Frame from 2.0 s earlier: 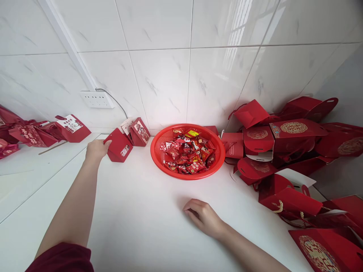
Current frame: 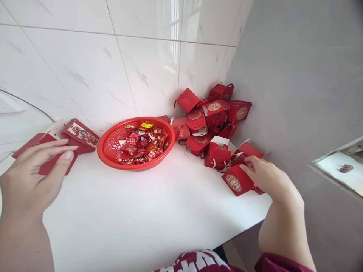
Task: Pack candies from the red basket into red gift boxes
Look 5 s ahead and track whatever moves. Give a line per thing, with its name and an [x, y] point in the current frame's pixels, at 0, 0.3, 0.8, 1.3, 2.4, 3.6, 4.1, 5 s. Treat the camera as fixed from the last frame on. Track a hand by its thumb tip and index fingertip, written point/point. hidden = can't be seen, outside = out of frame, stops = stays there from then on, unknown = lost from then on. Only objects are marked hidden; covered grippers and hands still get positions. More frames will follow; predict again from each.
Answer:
red gift box with gold emblem and cord handles: [239, 179] [235, 180] [147, 202] [145, 213] [141, 206] [150, 197] [158, 205] [151, 201]
left hand: [70, 152]/[72, 145] [94, 167]/[99, 160] [119, 197]/[128, 193] [137, 213]/[133, 208] [128, 187]/[125, 190] [134, 205]/[129, 209] [142, 189]/[144, 189] [140, 185]/[146, 185]
right hand: [242, 163]/[244, 163] [238, 177]/[235, 169] [164, 194]/[166, 201] [151, 207]/[155, 210] [153, 203]/[150, 205] [162, 187]/[160, 181] [161, 177]/[167, 187] [158, 179]/[164, 190]

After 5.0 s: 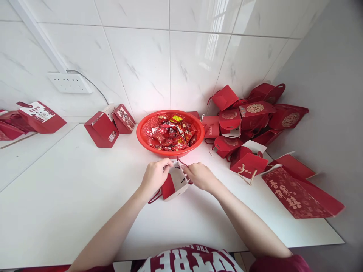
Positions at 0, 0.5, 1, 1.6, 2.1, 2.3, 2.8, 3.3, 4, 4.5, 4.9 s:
red gift box with gold emblem and cord handles: [175, 183] [177, 181] [175, 179] [177, 178] [180, 186] [179, 188] [180, 183] [174, 178] [173, 175] stops
left hand: [168, 166]/[173, 168] [172, 172]/[178, 175] [161, 169]/[157, 176] [166, 177]/[162, 179] [179, 202]/[175, 173] [181, 205]/[172, 164] [179, 202]/[169, 165] [175, 196]/[166, 166] [174, 195]/[164, 162] stops
right hand: [184, 165]/[187, 176] [198, 160]/[197, 162] [188, 169]/[191, 175] [185, 171]/[188, 174] [184, 166]/[181, 171] [183, 166]/[181, 173] [198, 160]/[186, 170] [187, 167]/[181, 169] [201, 134]/[197, 130] [171, 154]/[163, 149] [168, 139]/[169, 141]

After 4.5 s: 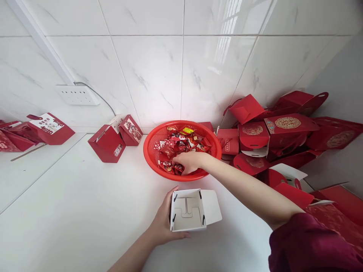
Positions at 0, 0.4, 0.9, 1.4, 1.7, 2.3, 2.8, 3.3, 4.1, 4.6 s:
red gift box with gold emblem and cord handles: [188, 210] [188, 209] [191, 209] [198, 215] [198, 215] [198, 215] [198, 215] [198, 215] [200, 216] [198, 212]
red snack packet with white lettering and green dot: hidden hidden hidden hidden [185, 163] [191, 161] [188, 184] [195, 193] [190, 215] hidden
red and white patterned candy packet: [175, 164] [175, 156] [183, 156] hidden hidden hidden hidden hidden hidden hidden
left hand: [188, 238]/[177, 188] [189, 239]/[178, 188] [192, 237]/[176, 183] [170, 183]/[173, 174] [162, 164]/[166, 164] [195, 177]/[193, 167] [192, 190]/[187, 197] [193, 200]/[188, 185] [197, 236]/[199, 187] [193, 231]/[200, 188]
right hand: [183, 176]/[174, 168] [179, 156]/[180, 158] [188, 152]/[191, 156] [196, 148]/[192, 138] [189, 170]/[185, 163] [197, 158]/[187, 157] [196, 187]/[190, 169] [206, 186]/[197, 190] [195, 207]/[185, 200] unknown

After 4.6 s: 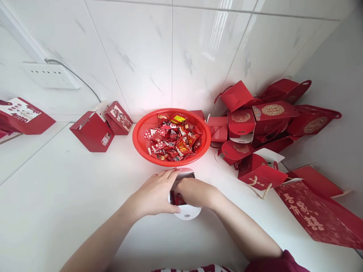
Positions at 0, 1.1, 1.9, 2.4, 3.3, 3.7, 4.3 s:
red gift box with gold emblem and cord handles: [183, 194] [176, 193] [177, 190] stops
small red wrapped candy: hidden hidden hidden [178, 133] [184, 139] [184, 181] hidden
left hand: [180, 211]/[187, 173] [173, 211]/[182, 169] [173, 210]/[183, 171] [173, 209]/[185, 170] [173, 205]/[183, 169] [174, 204]/[179, 177] [174, 207]/[184, 172]

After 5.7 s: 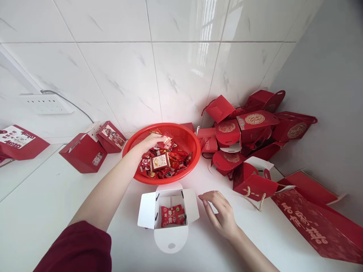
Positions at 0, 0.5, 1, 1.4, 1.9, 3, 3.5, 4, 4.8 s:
dark red candy packet with white label: hidden hidden hidden hidden hidden hidden hidden [156, 141] [169, 181]
left hand: [169, 139]/[168, 140] [159, 131]/[163, 133] [163, 130]/[166, 135] [163, 137]/[162, 139] [165, 138]/[163, 138] [166, 133]/[165, 136] [159, 144]/[157, 144] [161, 138]/[159, 140] [172, 186]/[171, 184]

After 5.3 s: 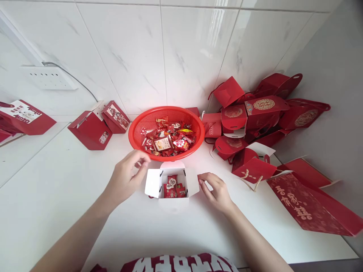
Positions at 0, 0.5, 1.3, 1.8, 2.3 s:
red gift box with gold emblem and cord handles: [173, 184] [173, 188] [171, 196] stops
left hand: [148, 165]/[153, 164] [163, 207]/[168, 188] [157, 194]/[161, 175] [156, 194]/[161, 177] [161, 200]/[172, 187]
right hand: [203, 182]/[197, 180] [183, 216]/[181, 183] [178, 207]/[188, 172] [182, 206]/[176, 195] [180, 209]/[174, 195]

